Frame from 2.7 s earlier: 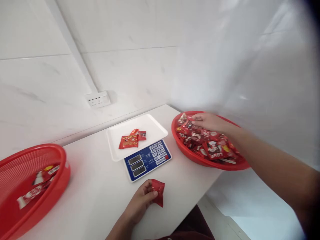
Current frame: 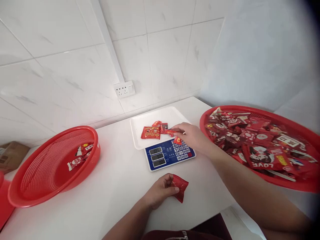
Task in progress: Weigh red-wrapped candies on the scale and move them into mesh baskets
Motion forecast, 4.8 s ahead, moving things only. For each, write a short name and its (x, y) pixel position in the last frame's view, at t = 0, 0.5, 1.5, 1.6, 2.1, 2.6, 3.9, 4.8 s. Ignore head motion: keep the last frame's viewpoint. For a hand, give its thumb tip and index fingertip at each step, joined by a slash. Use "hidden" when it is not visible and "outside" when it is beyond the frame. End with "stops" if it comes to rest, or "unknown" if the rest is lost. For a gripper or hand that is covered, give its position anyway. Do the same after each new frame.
small red candy with dark picture: (165, 127) (165, 127) (165, 127) (165, 127) (165, 127) (165, 127) (165, 127) (124, 119)
tiny orange-red candy: (178, 141) (202, 176) hidden hidden hidden hidden hidden hidden
left hand: (180, 191)/(179, 184) (181, 191)/(180, 185) (183, 190)/(179, 181) (183, 189)/(180, 180) (185, 185)/(184, 182) (118, 175)/(111, 164) (171, 137)/(167, 125) (126, 121)/(124, 122)
right hand: (177, 132)/(172, 131) (196, 166)/(192, 161) (179, 183)/(180, 193) (180, 182)/(180, 193) (182, 178)/(180, 191) (184, 179)/(189, 190) (179, 179)/(183, 190) (180, 178)/(185, 189)

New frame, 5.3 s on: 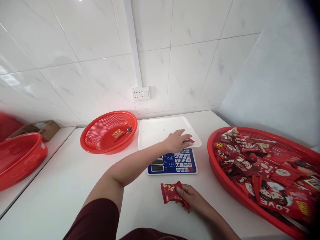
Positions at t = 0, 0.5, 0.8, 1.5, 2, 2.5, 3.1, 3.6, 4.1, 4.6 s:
red candy packet with gold lettering: (171, 192) (170, 192) (172, 191) (165, 130) stops
small dark red candy: (190, 141) (167, 133) (154, 123) hidden hidden hidden hidden hidden hidden hidden
left hand: (191, 142)/(191, 137) (164, 139)/(169, 138) (147, 129)/(155, 127) (150, 175)/(155, 174) (163, 190)/(168, 192) (162, 186)/(165, 187) stops
right hand: (175, 185)/(177, 199) (174, 185)/(176, 199) (174, 186)/(177, 199) (176, 164)/(172, 159) (238, 163)/(235, 150) unknown

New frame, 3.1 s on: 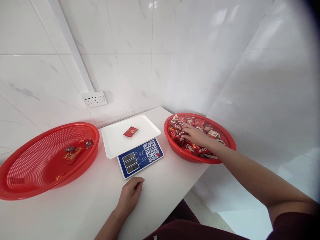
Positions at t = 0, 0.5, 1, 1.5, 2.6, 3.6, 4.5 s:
red candy with white circle: hidden hidden hidden hidden (148, 118) (134, 139) (134, 139)
red candy with cream characters: hidden hidden hidden hidden (158, 124) (146, 129) (146, 129)
right hand: (182, 135)/(181, 135) (186, 141)/(182, 135) (177, 141)/(180, 137) (190, 119)/(191, 122) (153, 116)/(156, 119) (188, 140)/(185, 130) (187, 123)/(187, 124)

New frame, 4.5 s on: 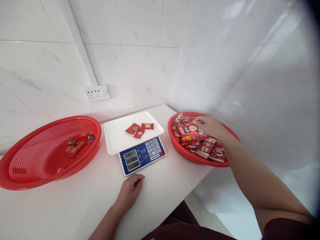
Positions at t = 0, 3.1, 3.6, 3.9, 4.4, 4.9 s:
red candy packet with gold lettering: (133, 128) (133, 128) (133, 128) (132, 128) (121, 127) (142, 190)
small orange-red candy with yellow text: hidden hidden (181, 133) (165, 140) (151, 132) (151, 132)
left hand: (141, 180)/(145, 179) (141, 181)/(146, 179) (137, 163)/(141, 161) (131, 129)/(129, 124) (121, 127)/(118, 123) (141, 192)/(141, 170)

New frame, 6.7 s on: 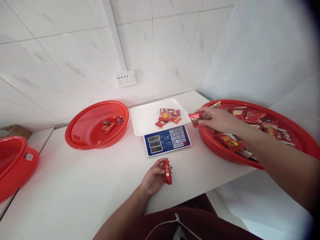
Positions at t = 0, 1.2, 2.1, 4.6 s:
red candy packet with gold lettering: (166, 171) (174, 170) stops
red mesh basket: (97, 125) (97, 125) (97, 125) (42, 148)
red mesh basket: (14, 165) (14, 165) (14, 165) (88, 200)
small red candy with pale lettering: (195, 119) (161, 117) stops
left hand: (164, 174)/(167, 160) (178, 176)/(174, 164) (174, 121)/(169, 113) (75, 154)/(62, 163)
right hand: (199, 120)/(195, 113) (177, 171)/(165, 159) (178, 163)/(169, 161) (176, 166)/(167, 159)

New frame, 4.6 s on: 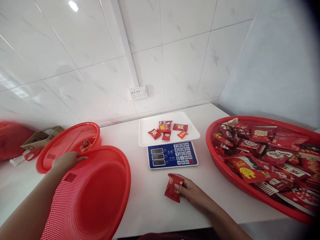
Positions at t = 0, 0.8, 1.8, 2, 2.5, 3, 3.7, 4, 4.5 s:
red mesh basket: (67, 147) (49, 158) stops
red mesh basket: (90, 197) (110, 140) stops
red candy with yellow patch: (165, 126) (165, 126) (160, 119) (144, 125) (108, 138) stops
left hand: (89, 154)/(80, 160) (92, 137)/(88, 135) (156, 124)/(161, 119) (138, 122)/(142, 116) (157, 129)/(161, 128) (169, 137)/(171, 129) (183, 128)/(182, 127) (179, 125)/(177, 124) (140, 120)/(137, 118)

